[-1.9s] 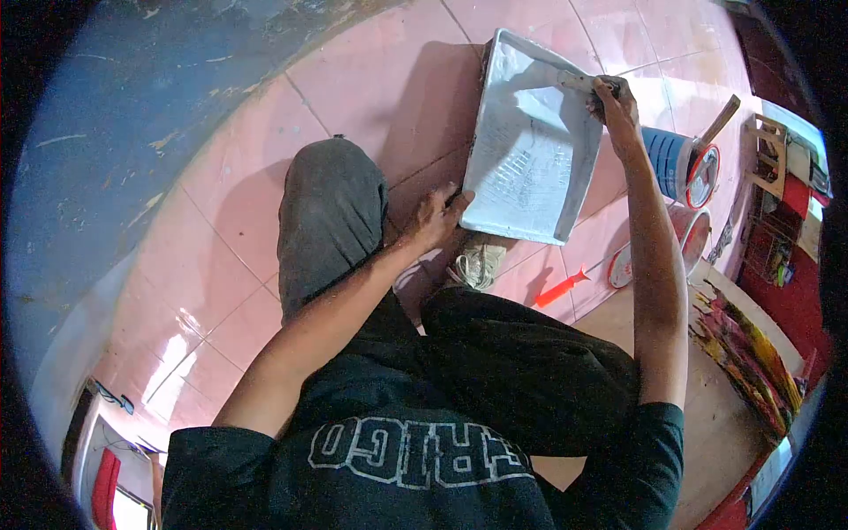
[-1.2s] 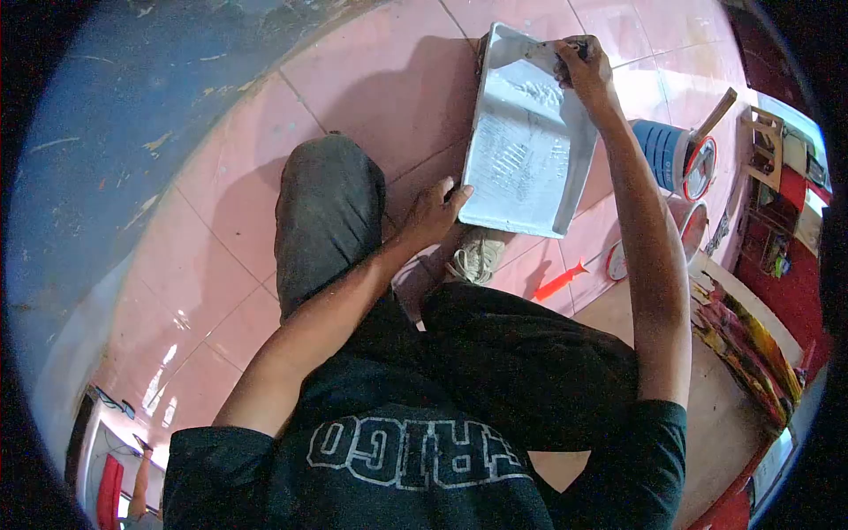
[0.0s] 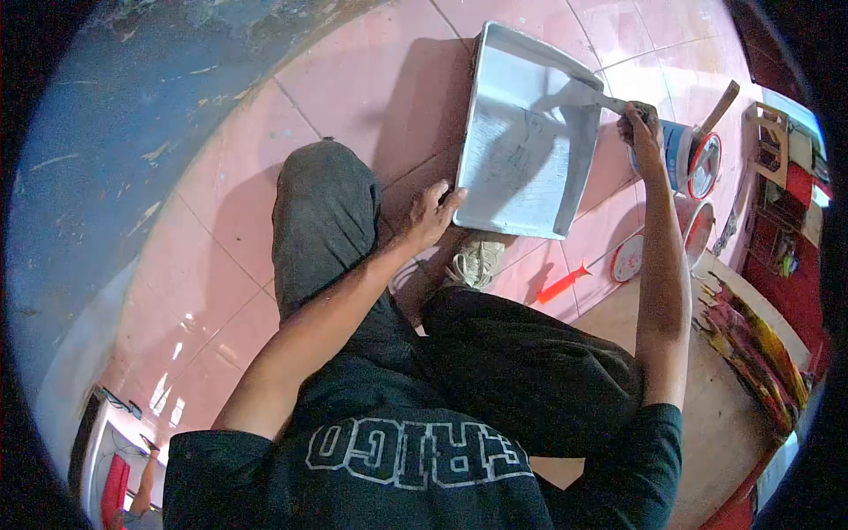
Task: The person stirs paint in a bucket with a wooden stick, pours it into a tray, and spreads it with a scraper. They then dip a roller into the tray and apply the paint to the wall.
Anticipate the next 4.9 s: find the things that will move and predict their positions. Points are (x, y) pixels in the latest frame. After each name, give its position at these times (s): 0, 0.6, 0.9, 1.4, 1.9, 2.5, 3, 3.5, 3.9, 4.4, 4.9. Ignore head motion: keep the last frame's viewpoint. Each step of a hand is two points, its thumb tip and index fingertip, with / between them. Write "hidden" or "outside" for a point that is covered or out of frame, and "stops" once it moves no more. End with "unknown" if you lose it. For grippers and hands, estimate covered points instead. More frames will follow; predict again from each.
metal paint scraper: (599, 99) (562, 68) (548, 56) (596, 78) (607, 94) (569, 64) (527, 38) (562, 53) (607, 93) (584, 76) (532, 43)
left hand: (466, 191)/(441, 184) (467, 191)/(448, 186) (464, 192)/(446, 193) (467, 200)/(452, 190) (469, 190)/(445, 185) (467, 193)/(455, 193) (466, 191)/(452, 199) (471, 193)/(449, 188) stops
right hand: (628, 104)/(626, 106) (574, 59)/(575, 63) (555, 42)/(557, 47) (629, 76)/(630, 81) (621, 87)/(633, 87) (575, 55)/(588, 55) (525, 27)/(542, 27) (576, 43)/(583, 48) (627, 89)/(638, 92) (596, 70)/(606, 68) (539, 32)/(549, 31)

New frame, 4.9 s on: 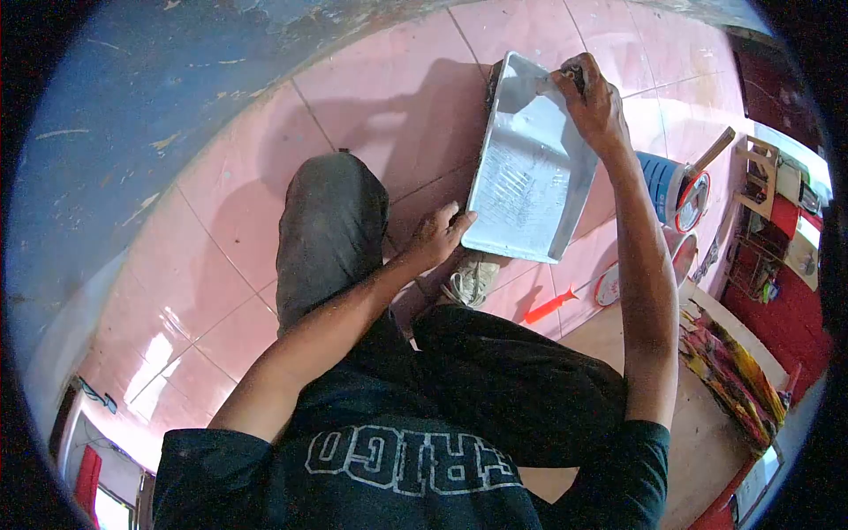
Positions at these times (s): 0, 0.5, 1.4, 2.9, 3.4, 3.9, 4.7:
metal paint scraper: (554, 82) (592, 163) (565, 197) stops
left hand: (472, 216)/(452, 206) (468, 215)/(447, 200) (279, 253)/(250, 223) outside outside unknown
right hand: (564, 74)/(572, 72) (619, 180)/(615, 180) (623, 331)/(620, 312) outside outside outside outside

